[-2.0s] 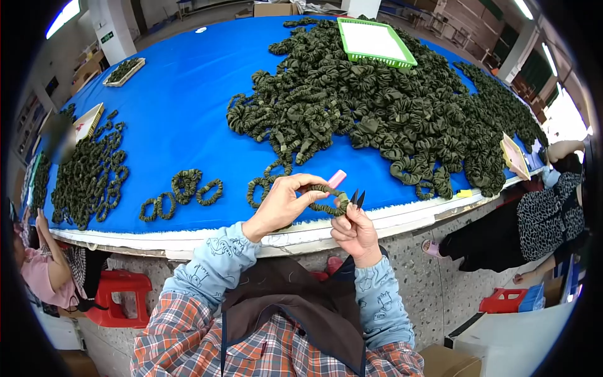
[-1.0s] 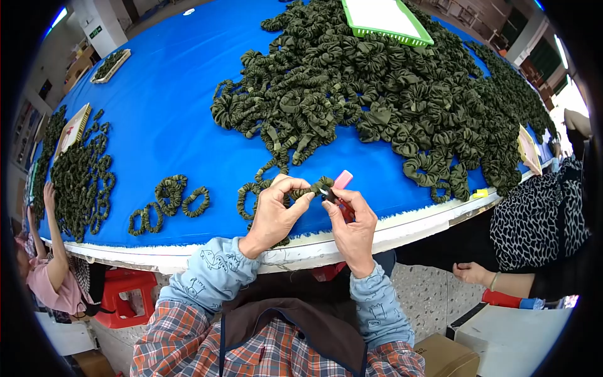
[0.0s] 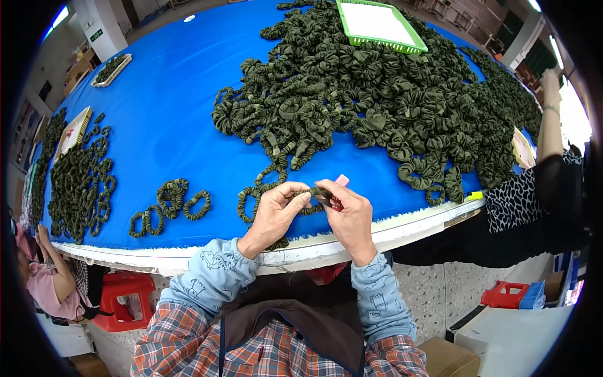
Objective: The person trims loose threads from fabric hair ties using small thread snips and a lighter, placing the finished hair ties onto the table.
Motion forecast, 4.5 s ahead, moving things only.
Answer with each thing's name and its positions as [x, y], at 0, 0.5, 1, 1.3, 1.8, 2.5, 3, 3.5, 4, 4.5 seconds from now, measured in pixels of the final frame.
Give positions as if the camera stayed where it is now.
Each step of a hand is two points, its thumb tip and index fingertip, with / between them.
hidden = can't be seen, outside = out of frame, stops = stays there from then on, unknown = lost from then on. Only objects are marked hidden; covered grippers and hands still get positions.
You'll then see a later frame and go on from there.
red-handled thread snips: [331, 202] [334, 195] [345, 193] [332, 190] [344, 190] [362, 191] [322, 211] [332, 214] [330, 200] [328, 202]
olive green fabric hair tie: [310, 200] [308, 197] [310, 194] [308, 202] [317, 212] [307, 193] [306, 197] [305, 186] [232, 159] hidden
left hand: [306, 198]/[310, 190] [297, 184]/[304, 187] [294, 184]/[301, 185] [300, 190]/[309, 186] [303, 208]/[309, 197] [304, 208]/[300, 177] [305, 210]/[307, 182] [301, 206]/[294, 178] [235, 176]/[232, 159] [204, 256]/[216, 242]
right hand: [325, 199]/[327, 182] [320, 198]/[321, 180] [327, 196]/[330, 178] [325, 192]/[310, 186] [327, 201]/[325, 200] [328, 197]/[326, 192] [319, 205]/[319, 202] [328, 212]/[329, 209] [325, 206]/[333, 189] [326, 208]/[331, 189]

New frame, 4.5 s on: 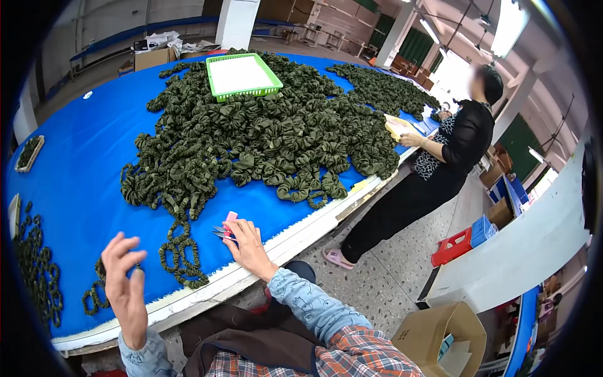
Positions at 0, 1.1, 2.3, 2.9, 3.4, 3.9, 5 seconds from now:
red-handled thread snips: [226, 234] [223, 234] [225, 234] [207, 238] [206, 249] [223, 245] [256, 229]
olive green fabric hair tie: [179, 232] [179, 232] [179, 230] [192, 236] [197, 246] [202, 249] [226, 239]
left hand: [144, 279]/[149, 266] outside [168, 237]/[161, 228] [185, 245]/[179, 227] [193, 252]/[175, 220] [197, 253]/[179, 218] [215, 237]/[218, 232]
right hand: [227, 240]/[224, 223] [228, 240]/[225, 227] [230, 236]/[224, 228] [197, 241]/[192, 225] [205, 253]/[198, 238] [211, 251]/[208, 238] [244, 228]/[238, 226]

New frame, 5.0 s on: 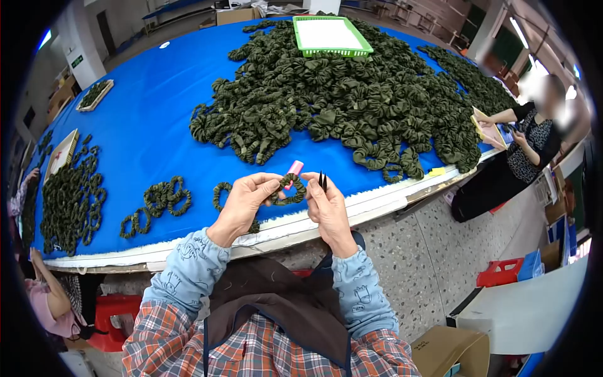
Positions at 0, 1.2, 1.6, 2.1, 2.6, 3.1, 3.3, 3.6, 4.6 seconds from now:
red-handled thread snips: [322, 185] [308, 201] [313, 202] [309, 203] [306, 208] [310, 191] [300, 194] [301, 195] [308, 200]
olive green fabric hair tie: [288, 189] [286, 194] [290, 196] [286, 194] [280, 196] [288, 206] [284, 210] [276, 202] [282, 205]
left hand: [276, 183]/[280, 178] [281, 192]/[285, 193] [284, 192]/[288, 193] [277, 185]/[283, 188] [276, 186]/[282, 187] [282, 209]/[286, 205] [284, 205]/[286, 198] [278, 197]/[278, 191] [286, 200]/[287, 196]
right hand: [309, 180]/[303, 177] [299, 200]/[300, 188] [302, 197]/[301, 186] [294, 203]/[295, 188] [292, 206]/[289, 193] [294, 194]/[291, 188] [288, 200]/[284, 195] [289, 199]/[290, 186] [297, 203]/[294, 192]

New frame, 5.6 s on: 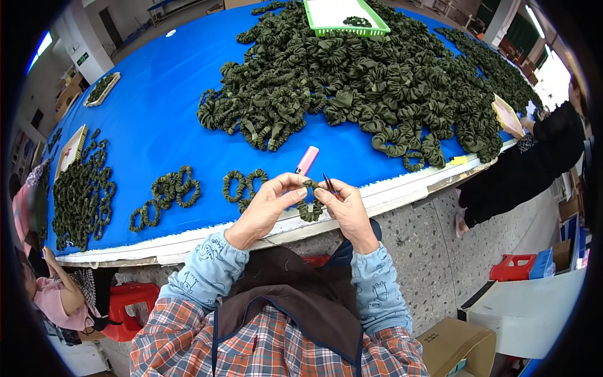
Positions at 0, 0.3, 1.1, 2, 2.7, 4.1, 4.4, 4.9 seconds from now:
red-handled thread snips: [331, 187] [332, 182] [282, 198] [275, 197] [291, 199] [315, 199] [315, 196] [306, 204]
olive green fabric hair tie: [310, 201] [310, 204] [169, 180] hidden hidden hidden hidden hidden
olive green fabric hair tie: [234, 186] [234, 186] [234, 186] [237, 187] [251, 183] [288, 203] [287, 209] [281, 205]
left hand: [305, 192]/[312, 186] [301, 202]/[307, 195] [180, 190]/[180, 173] [248, 202]/[247, 193] [260, 201]/[255, 202] [287, 201]/[285, 193] [283, 200]/[285, 194] [278, 195]/[284, 194]
right hand: [317, 190]/[315, 187] [321, 187]/[318, 194] [267, 202]/[266, 185] [260, 201]/[263, 184] [286, 203]/[286, 197] [297, 202]/[297, 200] [297, 200]/[298, 197] [299, 205]/[300, 193]

